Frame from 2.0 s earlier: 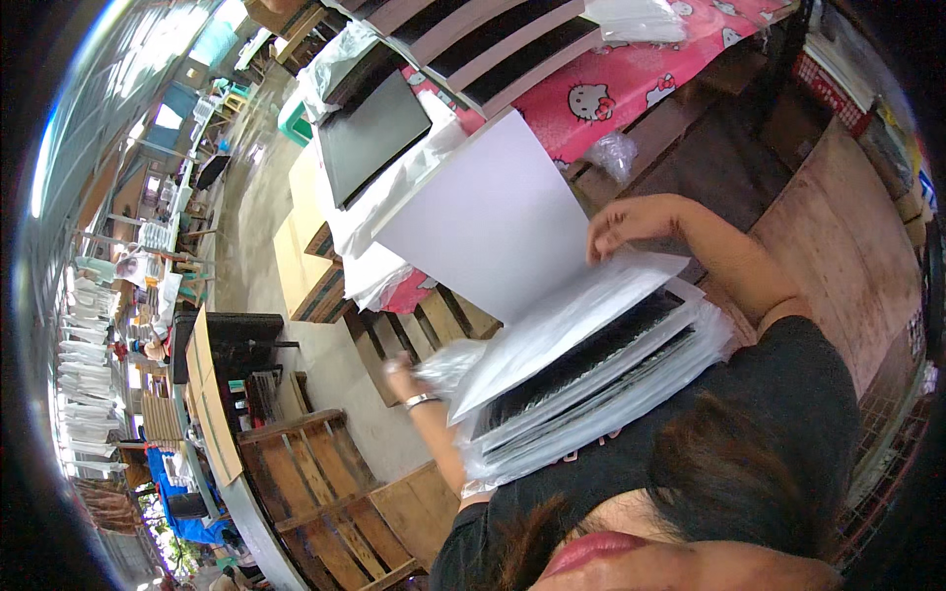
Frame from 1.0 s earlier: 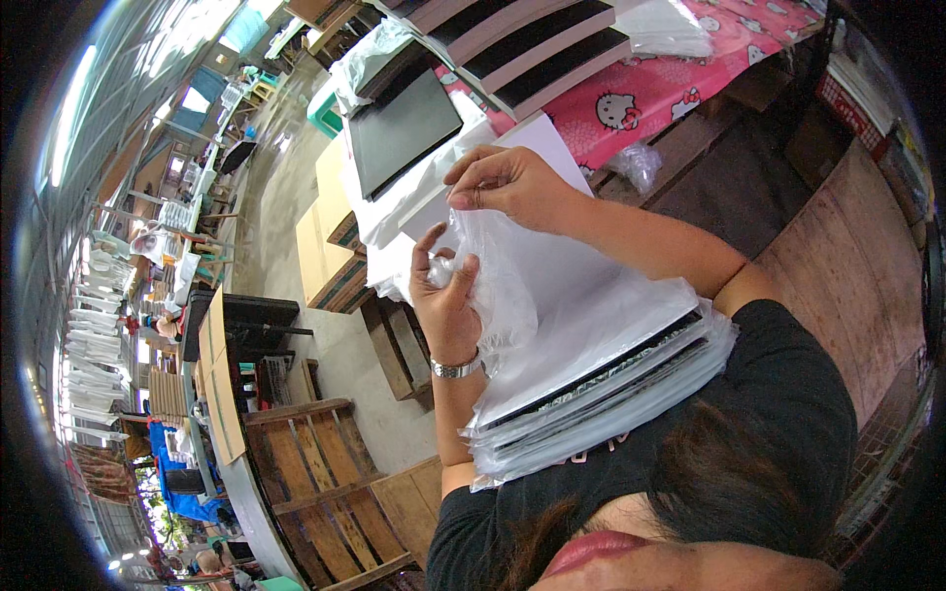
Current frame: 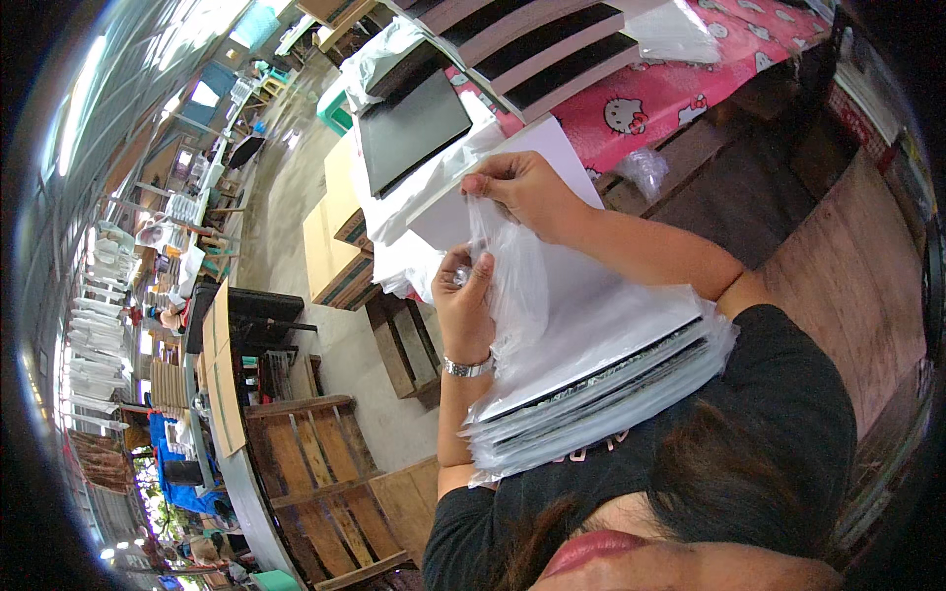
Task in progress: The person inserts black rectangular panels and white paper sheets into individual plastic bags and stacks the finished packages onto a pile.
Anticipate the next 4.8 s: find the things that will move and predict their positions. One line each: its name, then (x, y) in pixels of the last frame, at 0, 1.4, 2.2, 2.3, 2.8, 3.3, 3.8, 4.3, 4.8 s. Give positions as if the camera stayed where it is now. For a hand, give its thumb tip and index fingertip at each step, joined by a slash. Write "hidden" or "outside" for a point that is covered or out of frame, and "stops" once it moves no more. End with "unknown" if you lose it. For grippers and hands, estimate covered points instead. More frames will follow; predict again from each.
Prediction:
bunch of clear plastic bags: (500, 288) (468, 343) (463, 363) (458, 340) (472, 337) (503, 266) (517, 253) (513, 258) (532, 273)
black-and-white panel: (540, 244) (540, 244) (556, 290) (560, 297) (571, 342) (594, 347) stops
clear plastic bag: (506, 266) (522, 263) (556, 287) (560, 296) (572, 345) (594, 351) stops
left hand: (488, 258)/(477, 247) (403, 318)/(419, 279) (466, 320)/(472, 319) (490, 332)/(501, 328) (488, 327)/(485, 298) (460, 262)/(437, 214) (477, 234)/(457, 214) (477, 224)/(467, 212) (502, 237)/(495, 234)
right hand: (467, 184)/(467, 196) (587, 180)/(570, 162) (640, 230)/(624, 223) (639, 253)/(628, 252) (622, 329)/(600, 315) (502, 212)/(476, 177) (499, 155)/(491, 132) (496, 199)/(503, 199) (491, 186)/(491, 189)

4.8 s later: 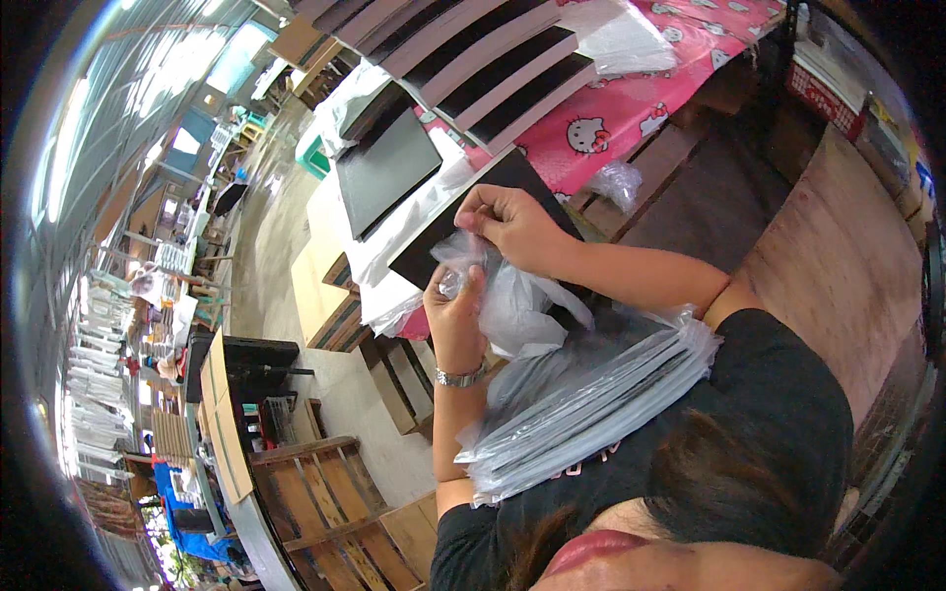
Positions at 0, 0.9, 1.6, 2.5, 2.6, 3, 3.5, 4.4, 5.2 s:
bunch of clear plastic bags: (510, 300) (509, 300) (494, 345) (484, 357) (465, 368) (473, 335) (469, 375) (402, 374) (482, 307)
black-and-white panel: (495, 251) (495, 251) (495, 251) (495, 251) (495, 251) (495, 251) (513, 296) (573, 361) (575, 360)
clear plastic bag: hidden hidden (499, 335) (521, 289) (499, 307) (467, 235) (506, 285) (575, 360) (575, 360)
left hand: (478, 268)/(471, 266) (464, 270)/(432, 245) (417, 317)/(431, 312) (458, 346)/(461, 320) (407, 357)/(426, 324) (384, 306)/(383, 279) (421, 347)/(424, 346) (353, 367)/(339, 355) (443, 268)/(430, 256)
right hand: (462, 221)/(463, 223) (466, 201)/(483, 224) (540, 278)/(538, 282) (550, 224)/(547, 223) (587, 262)/(575, 260) (540, 170)/(508, 144) (580, 217)/(558, 202) (591, 320)/(576, 305) (431, 220)/(435, 224)

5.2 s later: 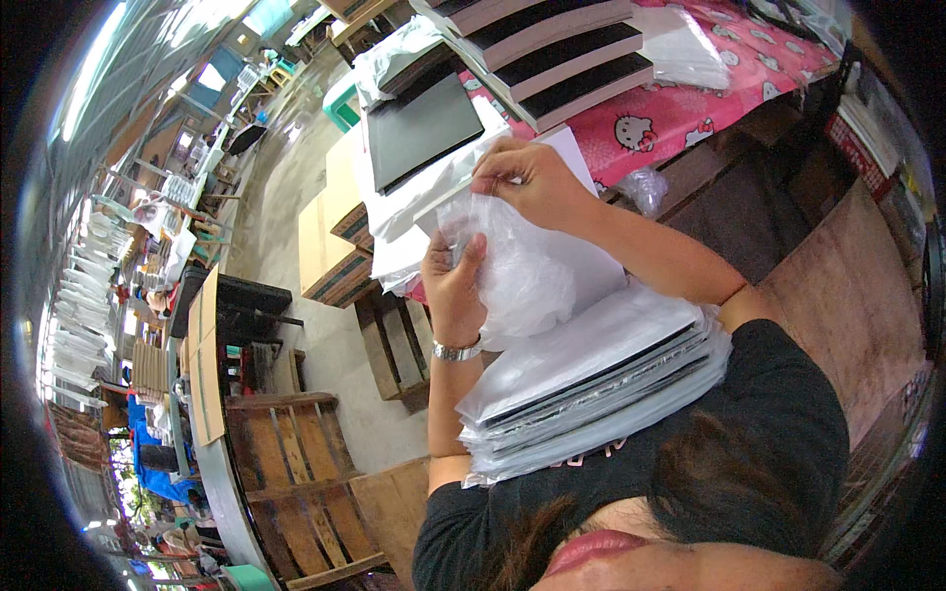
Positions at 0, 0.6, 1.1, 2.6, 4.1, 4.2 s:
bunch of clear plastic bags: (510, 278) (448, 315) (525, 317) (450, 341) hidden hidden
black-and-white panel: (540, 244) (540, 244) (540, 244) (538, 272) hidden hidden
clear plastic bag: hidden (484, 314) (568, 240) (535, 239) hidden hidden
left hand: (476, 231)/(464, 217) (374, 267)/(387, 268) (504, 328)/(508, 306) (418, 270)/(432, 268) (436, 303)/(470, 263) (433, 295)/(466, 258)
right hand: (475, 179)/(478, 184) (555, 299)/(554, 303) (580, 140)/(567, 123) (635, 209)/(622, 192) (358, 39)/(368, 43) (372, 40)/(383, 42)

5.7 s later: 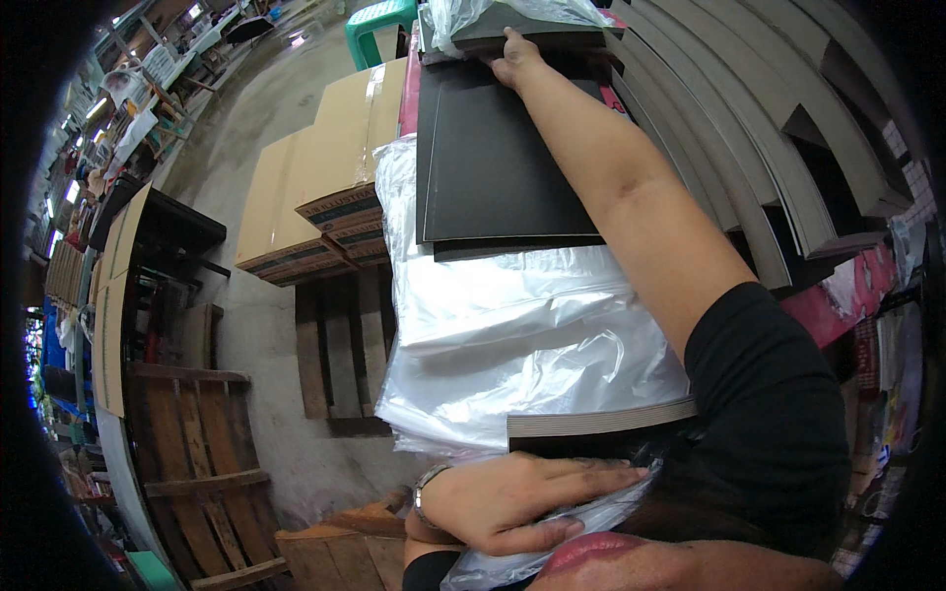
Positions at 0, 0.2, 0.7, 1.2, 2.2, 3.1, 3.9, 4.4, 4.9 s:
bunch of clear plastic bags: hidden hidden hidden (513, 562) (621, 466) (627, 468) (543, 518) (505, 503) (537, 479)
black-and-white panel: (599, 440) (599, 440) (599, 440) (599, 440) (599, 440) (599, 440) (599, 440) (599, 440) (639, 451)
clear plastic bag: hidden hidden hidden hidden hidden hidden (705, 554) (701, 538) (687, 525)
left hand: (570, 530)/(632, 468) (570, 528)/(628, 467) (576, 533)/(633, 478) outside/(601, 562) (665, 515)/(656, 475) (666, 504)/(645, 492) (553, 577)/(558, 539) (511, 545)/(530, 496) (506, 505)/(485, 465)
right hand: (509, 27)/(508, 37) (500, 27)/(498, 35) (515, 33)/(527, 49) unknown

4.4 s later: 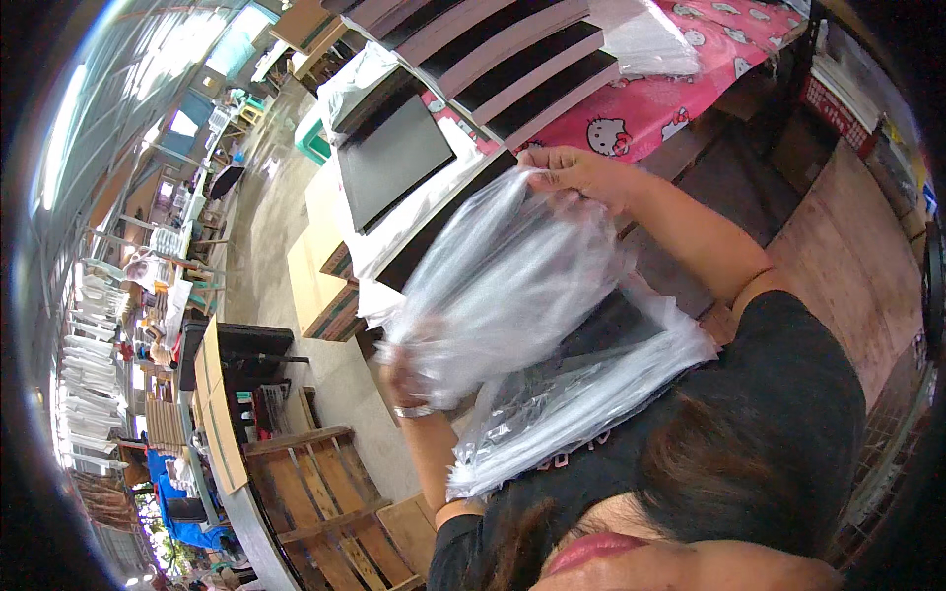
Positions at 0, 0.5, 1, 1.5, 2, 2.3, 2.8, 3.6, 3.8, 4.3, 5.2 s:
bunch of clear plastic bags: (466, 362) (492, 342) (448, 359) (410, 373) (464, 325) (484, 317) (499, 332) (483, 338) (465, 386) (504, 361) (506, 320)
black-and-white panel: (480, 251) (478, 262) (531, 327) (566, 368) (575, 369) stops
black-and-white panel: hidden hidden (481, 269) (481, 269) (481, 269) (481, 269) (481, 269) (481, 269) (481, 269) (481, 269) (484, 296)
clear plastic bag: (503, 281) (492, 278) (524, 330) (566, 368) (575, 369) stops
clear plastic bag: hidden hidden hidden hidden hidden hidden hidden (472, 361) (465, 364) (473, 358) (472, 313)
left hand: (418, 348)/(430, 320) (420, 331)/(393, 305) (492, 366)/(494, 366) (337, 387)/(323, 378) (437, 304)/(393, 262) (453, 289)/(425, 261) (480, 295)/(435, 257) (389, 316)/(411, 312) (401, 369)/(424, 344) (459, 376)/(471, 359) (445, 326)/(400, 300)
right hand: (541, 179)/(520, 165) (565, 206)/(530, 180) (612, 269)/(608, 272) (589, 345)/(577, 339) (465, 261)/(446, 238) (453, 231)/(457, 229) (474, 265)/(475, 254) (540, 295)/(546, 300) (570, 218)/(559, 218) (570, 237)/(572, 236) (588, 204)/(555, 176)

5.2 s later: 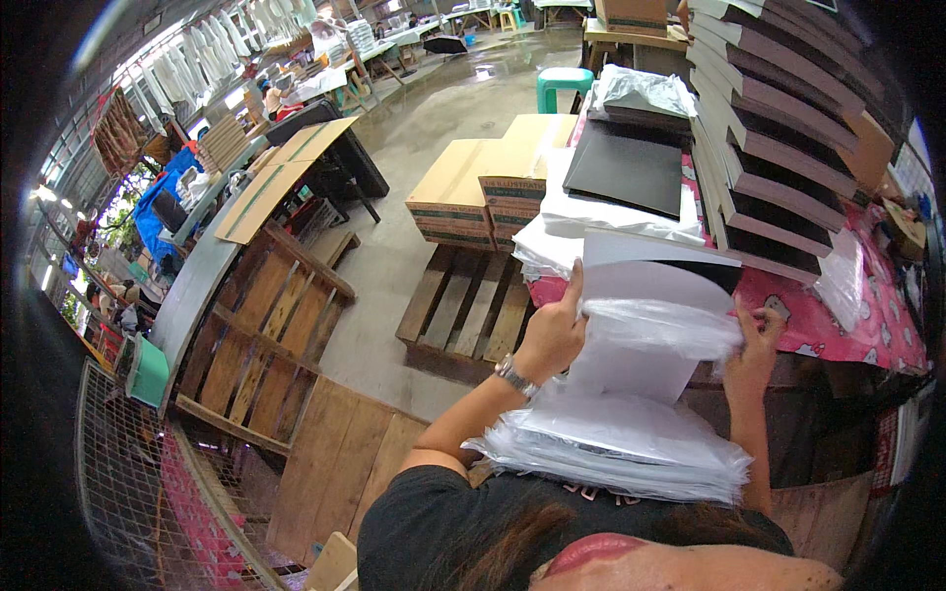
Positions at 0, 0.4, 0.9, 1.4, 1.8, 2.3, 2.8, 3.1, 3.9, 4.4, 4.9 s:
bunch of clear plastic bags: (606, 355) (562, 372) (518, 330) (509, 369) (534, 293) (629, 332) (620, 336) (632, 334) (599, 367) (586, 382) (570, 363)
black-and-white panel: (647, 325) (644, 355) (632, 395) (614, 411) (617, 428) stops
clear plastic bag: (658, 328) (651, 363) (632, 394) (614, 414) (617, 431) stops
clear plastic bag: hidden hidden hidden hidden hidden hidden hidden (658, 312) (643, 349) (637, 358) (623, 345)
left hand: (583, 314)/(576, 264) (566, 319)/(568, 311) (556, 373)/(559, 364) (482, 320)/(480, 315) (629, 340)/(644, 304) (639, 316)/(635, 287) (633, 303)/(620, 302) (647, 308)/(623, 310) (591, 319)/(600, 328) (563, 355)/(589, 333) (539, 312)/(565, 308)
right hand: (739, 340)/(744, 304) (736, 367)/(742, 334) (708, 411)/(704, 381) (675, 424)/(655, 407) (635, 336)/(640, 275) (672, 281)/(673, 285) (665, 297)/(663, 294) (676, 273)/(678, 281) (709, 321)/(702, 340) (706, 352)/(701, 346) (712, 384)/(708, 377)

